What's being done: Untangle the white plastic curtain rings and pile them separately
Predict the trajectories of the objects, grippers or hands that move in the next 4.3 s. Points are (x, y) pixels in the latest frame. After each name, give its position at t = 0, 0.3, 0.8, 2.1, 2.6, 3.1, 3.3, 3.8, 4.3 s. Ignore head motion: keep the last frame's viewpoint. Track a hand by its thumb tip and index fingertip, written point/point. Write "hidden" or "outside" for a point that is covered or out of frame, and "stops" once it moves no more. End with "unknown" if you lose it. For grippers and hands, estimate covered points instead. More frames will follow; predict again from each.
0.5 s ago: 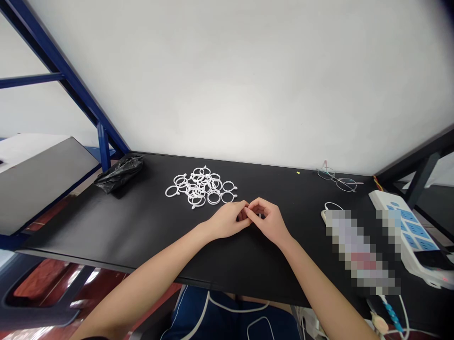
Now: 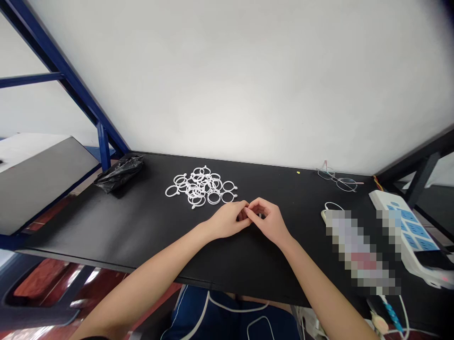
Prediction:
left hand: (251, 219)/(248, 218) (251, 219)/(247, 219) (251, 219)/(247, 219) (254, 211)/(246, 218) (250, 210)/(248, 212) (251, 208)/(249, 206) (255, 212)/(253, 202) (257, 214)/(253, 207) (257, 213)/(254, 207)
right hand: (246, 209)/(249, 213) (246, 209)/(249, 214) (245, 209)/(249, 213) (250, 202)/(252, 207) (249, 206)/(252, 204) (250, 204)/(255, 203) (252, 202)/(258, 203) stops

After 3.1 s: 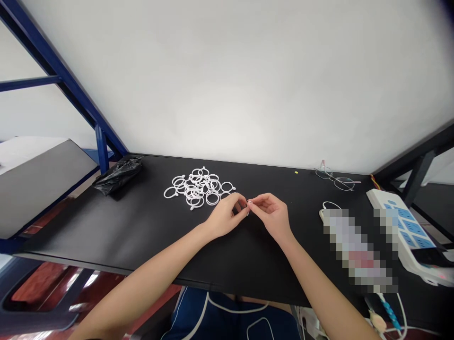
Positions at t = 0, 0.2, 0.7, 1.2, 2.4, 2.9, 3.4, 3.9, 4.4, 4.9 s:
pile of white curtain rings: (201, 188) (201, 188) (201, 188) (201, 188) (201, 188) (201, 188) (204, 187) (206, 190) (229, 198) (228, 198)
interlocked pair of white curtain rings: (248, 206) (249, 207) (249, 207) (249, 206) (233, 206) (239, 205) (240, 207) (240, 207) (254, 211) (262, 215)
left hand: (250, 209)/(248, 206) (253, 212)/(251, 202) (255, 214)/(252, 207) (256, 213)/(252, 207) (238, 206)/(239, 199) (244, 210)/(249, 202) (209, 177)/(204, 170) (214, 183)/(205, 175) (219, 178)/(216, 169) (201, 170)/(199, 168)
right hand: (248, 204)/(254, 203) (250, 203)/(256, 203) (251, 203)/(257, 204) (251, 201)/(257, 202) (255, 195)/(255, 202) (261, 193)/(261, 200) (267, 194)/(266, 194) (264, 196)/(263, 197) (247, 209)/(248, 194) (262, 202)/(260, 192)

